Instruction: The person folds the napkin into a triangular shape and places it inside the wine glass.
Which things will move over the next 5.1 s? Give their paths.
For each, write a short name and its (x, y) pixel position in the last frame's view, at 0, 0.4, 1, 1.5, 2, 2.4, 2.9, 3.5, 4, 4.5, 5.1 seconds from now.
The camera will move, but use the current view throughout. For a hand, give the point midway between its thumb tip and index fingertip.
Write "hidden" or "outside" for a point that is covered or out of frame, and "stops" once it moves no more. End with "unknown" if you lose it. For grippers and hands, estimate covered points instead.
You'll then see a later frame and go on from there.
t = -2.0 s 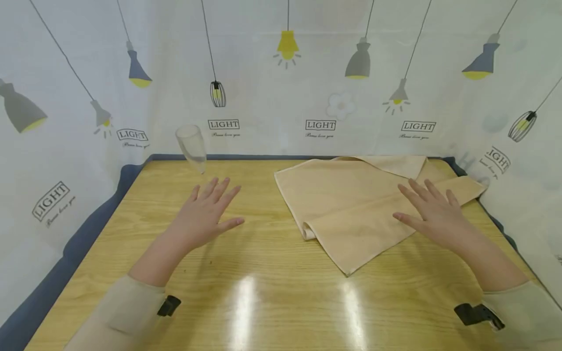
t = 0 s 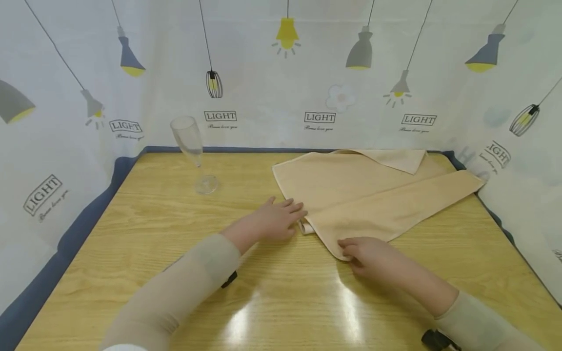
peach satin cloth napkin: (363, 195) (365, 193) (363, 203) (366, 210) (373, 213) (380, 216) (378, 216) (377, 216) (378, 214) (375, 213) (370, 217)
left hand: (302, 218) (302, 221) (294, 224) (297, 223) (301, 225) (301, 227) (295, 230) (303, 238) (312, 240) (308, 248) (301, 260)
right hand: (346, 254) (362, 247) (399, 261) (386, 288) (367, 295) (369, 301) (373, 292) (381, 256) (375, 243) (382, 252) (390, 240)

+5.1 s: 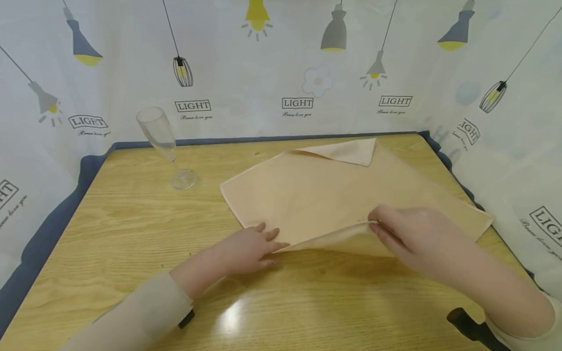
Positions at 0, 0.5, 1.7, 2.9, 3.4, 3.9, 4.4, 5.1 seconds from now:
peach satin cloth napkin: (350, 203) (347, 210) (341, 224) stops
left hand: (284, 250) (278, 263) (277, 202) (305, 162) unknown
right hand: (367, 226) (370, 232) (353, 204) (347, 219) stops

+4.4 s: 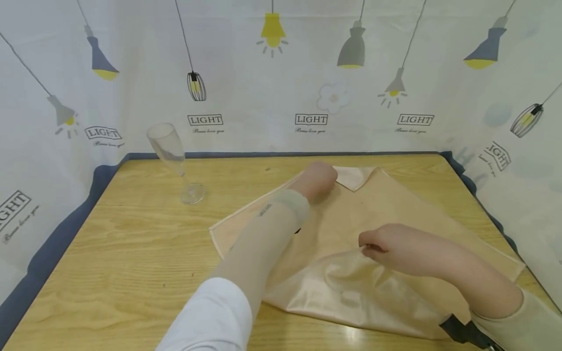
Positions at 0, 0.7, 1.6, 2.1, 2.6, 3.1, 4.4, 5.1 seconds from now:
peach satin cloth napkin: (355, 253) (356, 252) (358, 248) (369, 251) (362, 249) (359, 245) (353, 240) (346, 222)
left hand: (326, 183) (344, 178) (347, 182) (340, 203) (305, 233) (272, 246) (269, 246) (227, 259)
right hand: (362, 251) (361, 250) (363, 248) (375, 238) (381, 223) (383, 215) (378, 178) (366, 145)

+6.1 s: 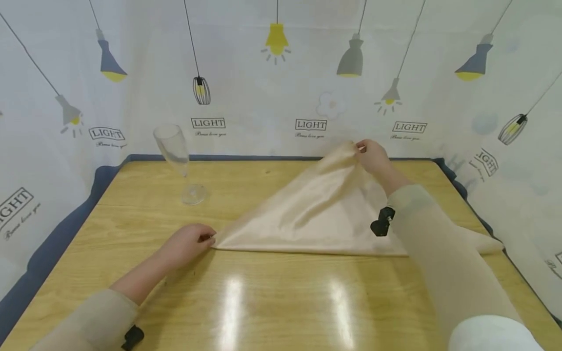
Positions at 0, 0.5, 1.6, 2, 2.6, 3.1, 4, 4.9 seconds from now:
peach satin cloth napkin: (341, 210) (336, 216) (319, 234) (319, 233) (317, 232) (315, 232) (309, 223) (311, 223)
left hand: (220, 238) (221, 236) (192, 259) (191, 261) (189, 262) (190, 265) (182, 250) (183, 253)
right hand: (352, 151) (347, 161) (323, 182) (323, 179) (356, 187) (364, 224) (359, 229) unknown

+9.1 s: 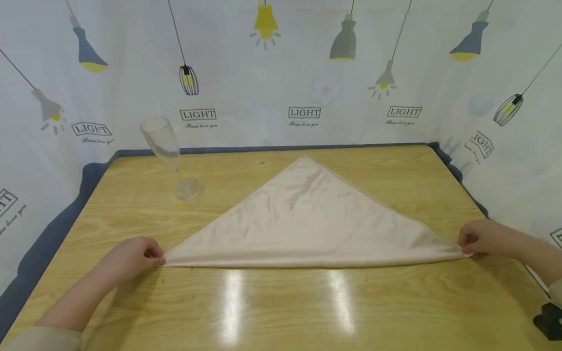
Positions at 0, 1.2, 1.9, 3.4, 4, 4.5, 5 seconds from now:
peach satin cloth napkin: (309, 220) (307, 215) (307, 215) (307, 217) (307, 209) (311, 205) (312, 202)
left hand: (170, 257) (215, 229) (295, 232) (221, 241) (224, 234) (230, 241) (233, 240)

